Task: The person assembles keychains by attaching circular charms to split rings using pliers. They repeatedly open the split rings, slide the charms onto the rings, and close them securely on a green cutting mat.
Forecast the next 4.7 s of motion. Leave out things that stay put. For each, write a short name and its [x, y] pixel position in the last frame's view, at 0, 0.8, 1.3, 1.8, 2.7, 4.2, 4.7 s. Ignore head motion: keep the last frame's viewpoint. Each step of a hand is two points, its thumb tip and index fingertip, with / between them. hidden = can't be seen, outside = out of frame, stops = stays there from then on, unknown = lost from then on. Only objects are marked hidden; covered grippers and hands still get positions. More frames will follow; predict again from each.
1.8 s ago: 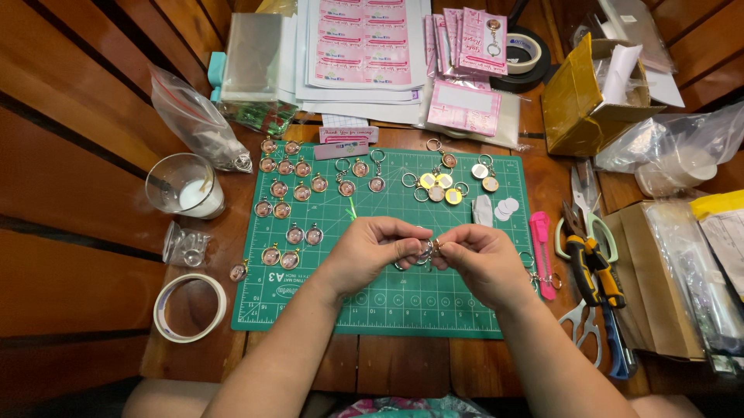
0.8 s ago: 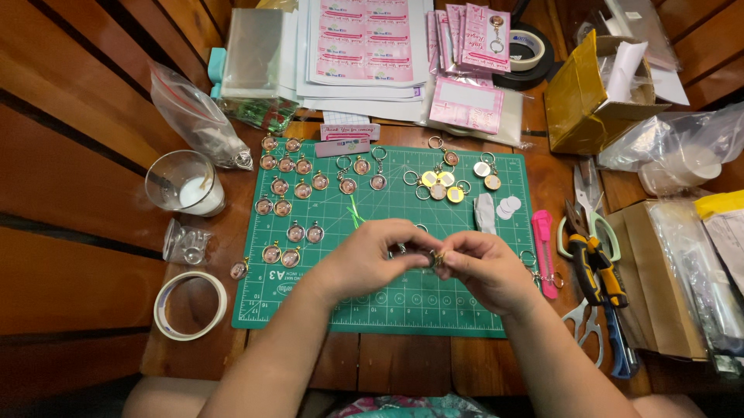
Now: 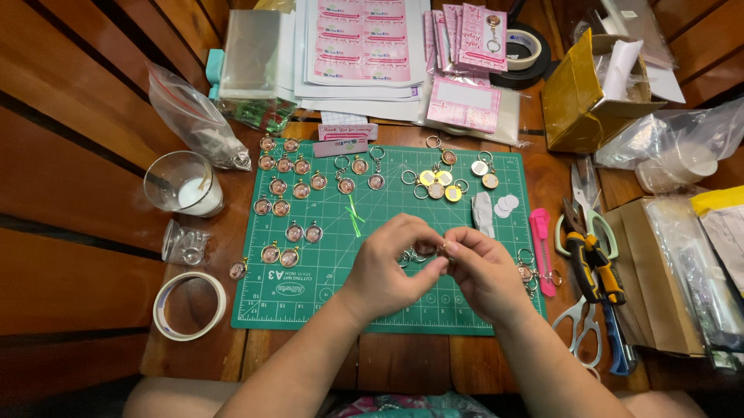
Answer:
yellow and black pliers: [586, 252] [586, 252] [586, 252] [586, 252] [587, 247] [489, 246] [489, 246]
round photo charm keychain: [435, 250] [434, 244] [430, 238] [440, 234] [453, 232] [420, 222] [423, 222]
left hand: [442, 257]/[444, 245] [441, 244]/[441, 239] [434, 238]/[436, 234] [446, 236]/[450, 230] [459, 228]/[460, 219] [426, 222]/[426, 214] [432, 225]/[430, 218]
right hand: [448, 245]/[445, 246] [448, 240]/[446, 239] [439, 234]/[438, 227] [452, 230]/[454, 227] [558, 266]/[581, 248] [486, 274]/[494, 261] [486, 272]/[494, 261]

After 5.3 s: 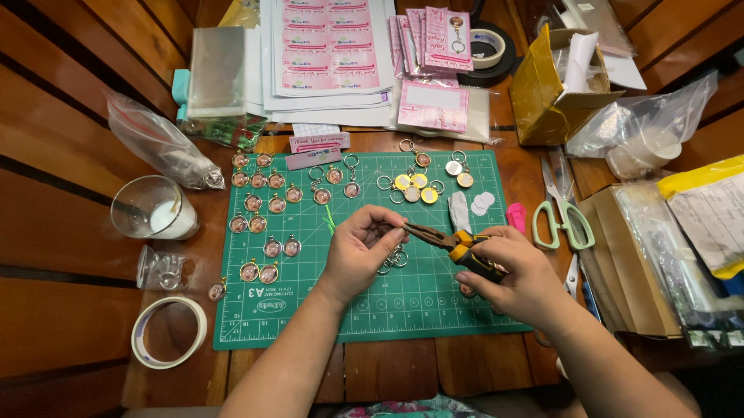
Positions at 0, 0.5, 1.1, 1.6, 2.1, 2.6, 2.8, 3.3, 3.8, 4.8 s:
right hand: [461, 275]/[468, 261] [461, 280]/[467, 264] [457, 279]/[472, 263] [457, 268]/[470, 257] [458, 267]/[471, 256] [460, 270]/[475, 258] [459, 270]/[475, 258] [463, 269]/[480, 263] [467, 263]/[482, 254] [467, 266]/[482, 256]

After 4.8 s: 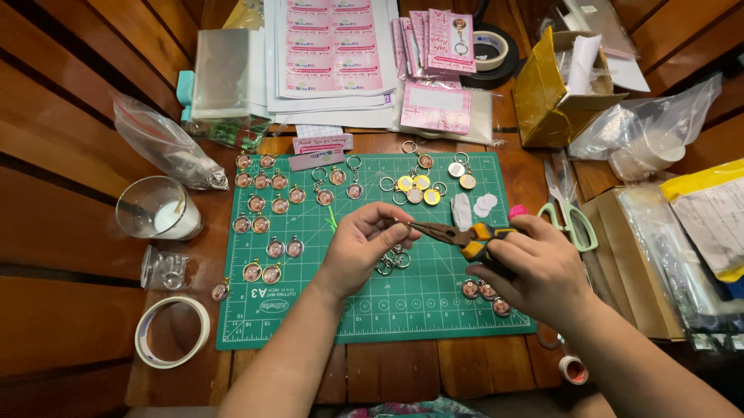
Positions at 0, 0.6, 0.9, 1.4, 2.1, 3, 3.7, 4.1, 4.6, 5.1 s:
yellow and black pliers: [473, 243] [470, 243] [471, 243] [472, 242] [472, 243] [486, 237] [580, 265] [610, 261] [568, 245] [554, 241]
round photo charm keychain: [400, 226] [396, 228] [395, 228] [394, 228] [395, 229] [396, 229] [453, 240] [481, 265] [467, 264] [467, 264]
left hand: [407, 229]/[411, 221] [407, 231]/[408, 225] [407, 232]/[409, 227] [404, 232]/[406, 225] [405, 235]/[408, 230] [401, 231]/[406, 225] [466, 251]/[453, 239] [491, 266]/[482, 256] [463, 261]/[454, 244] [296, 234]/[292, 229]
right hand: [469, 265]/[484, 255] [468, 264]/[482, 256] [469, 264]/[482, 258] [472, 261]/[483, 254] [473, 262]/[486, 257] [477, 262]/[494, 251] [572, 291]/[575, 288] [597, 285]/[595, 284] [558, 263]/[574, 259] [554, 261]/[573, 255]

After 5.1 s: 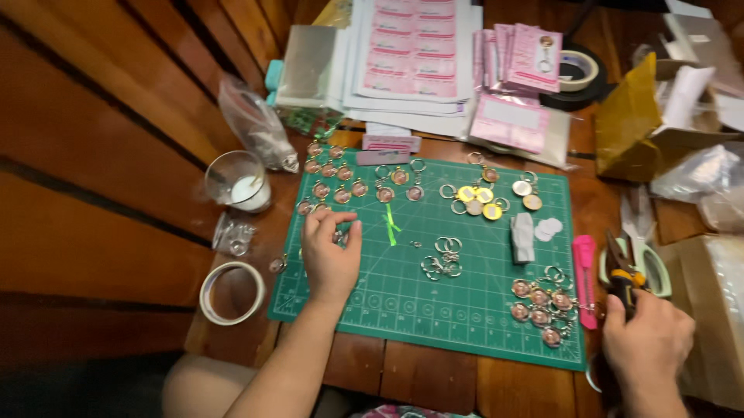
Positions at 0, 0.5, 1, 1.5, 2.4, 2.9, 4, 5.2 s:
silver split ring with chain: hidden hidden hidden hidden hidden hidden [448, 259] [457, 230]
left hand: [357, 225]/[354, 219] [349, 224]/[348, 219] [346, 225]/[347, 223] [352, 228]/[353, 226] [443, 230]/[444, 226] [455, 221]/[457, 224] [449, 259]/[446, 260] [455, 223]/[461, 229]
right hand: [613, 300]/[635, 298] [551, 250]/[557, 239] [417, 247]/[410, 246] [425, 242]/[423, 237] [448, 225]/[447, 211] [460, 223]/[460, 217] [500, 255]/[497, 253] [465, 228]/[466, 230]

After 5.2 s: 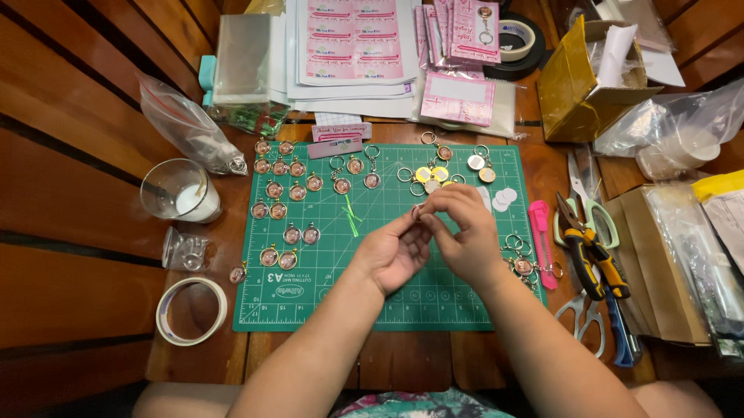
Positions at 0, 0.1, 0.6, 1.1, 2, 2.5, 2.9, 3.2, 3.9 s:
round gold photo charm: [278, 211] [278, 211] [278, 211] [278, 211] [278, 211] [280, 212] [281, 212] [280, 203] [416, 222]
silver split ring with chain: [416, 215] [415, 215] [405, 213] [413, 221] [423, 225] [444, 238] [450, 240] [440, 239] [425, 230]
left hand: [415, 208]/[423, 213] [414, 208]/[419, 213] [413, 210]/[407, 206] [410, 217]/[417, 212] [425, 226]/[425, 226] [275, 191]/[273, 184] [286, 216]/[274, 206] [288, 212]/[280, 205] [415, 220]/[415, 204]
right hand: [422, 213]/[423, 214] [419, 217]/[420, 218] [432, 222]/[432, 227] [421, 217]/[421, 220] [434, 216]/[431, 215] [463, 221]/[462, 221] [467, 225]/[468, 225] [463, 224]/[461, 226] [433, 218]/[431, 217]

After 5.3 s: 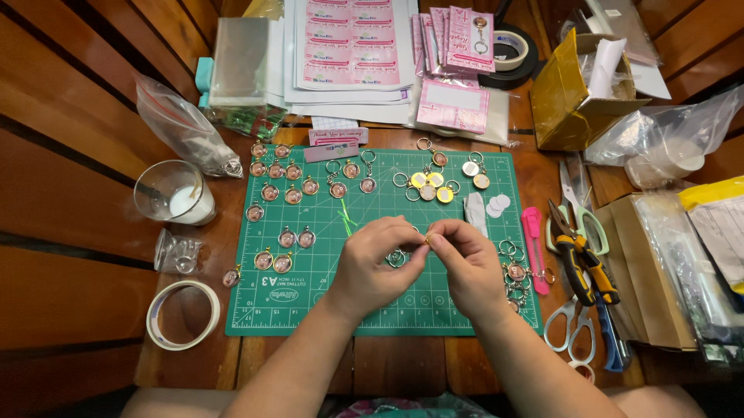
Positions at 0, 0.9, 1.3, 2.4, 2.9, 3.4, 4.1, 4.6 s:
yellow and black pliers: [574, 252] [574, 252] [574, 252] hidden [569, 250] [574, 227] [464, 237] [464, 237]
round gold photo charm: [416, 240] [410, 242] [408, 227] [405, 211] [406, 210] [411, 212] [399, 210] [398, 210]
silver split ring with chain: [423, 244] [417, 245] [414, 234] [409, 231] [409, 231] [411, 230] [404, 226] [404, 227]
left hand: [428, 245]/[427, 243] [428, 253]/[427, 231] [424, 226]/[424, 217] [419, 212]/[419, 204] [411, 209]/[412, 204] [418, 213]/[419, 207] [402, 210]/[406, 203] [403, 213]/[404, 205]
right hand: [433, 236]/[429, 238] [426, 241]/[428, 237] [429, 224]/[427, 223] [523, 211]/[530, 194] [554, 272]/[581, 263] [574, 247]/[566, 272] [469, 260]/[478, 260] [467, 259]/[481, 262]

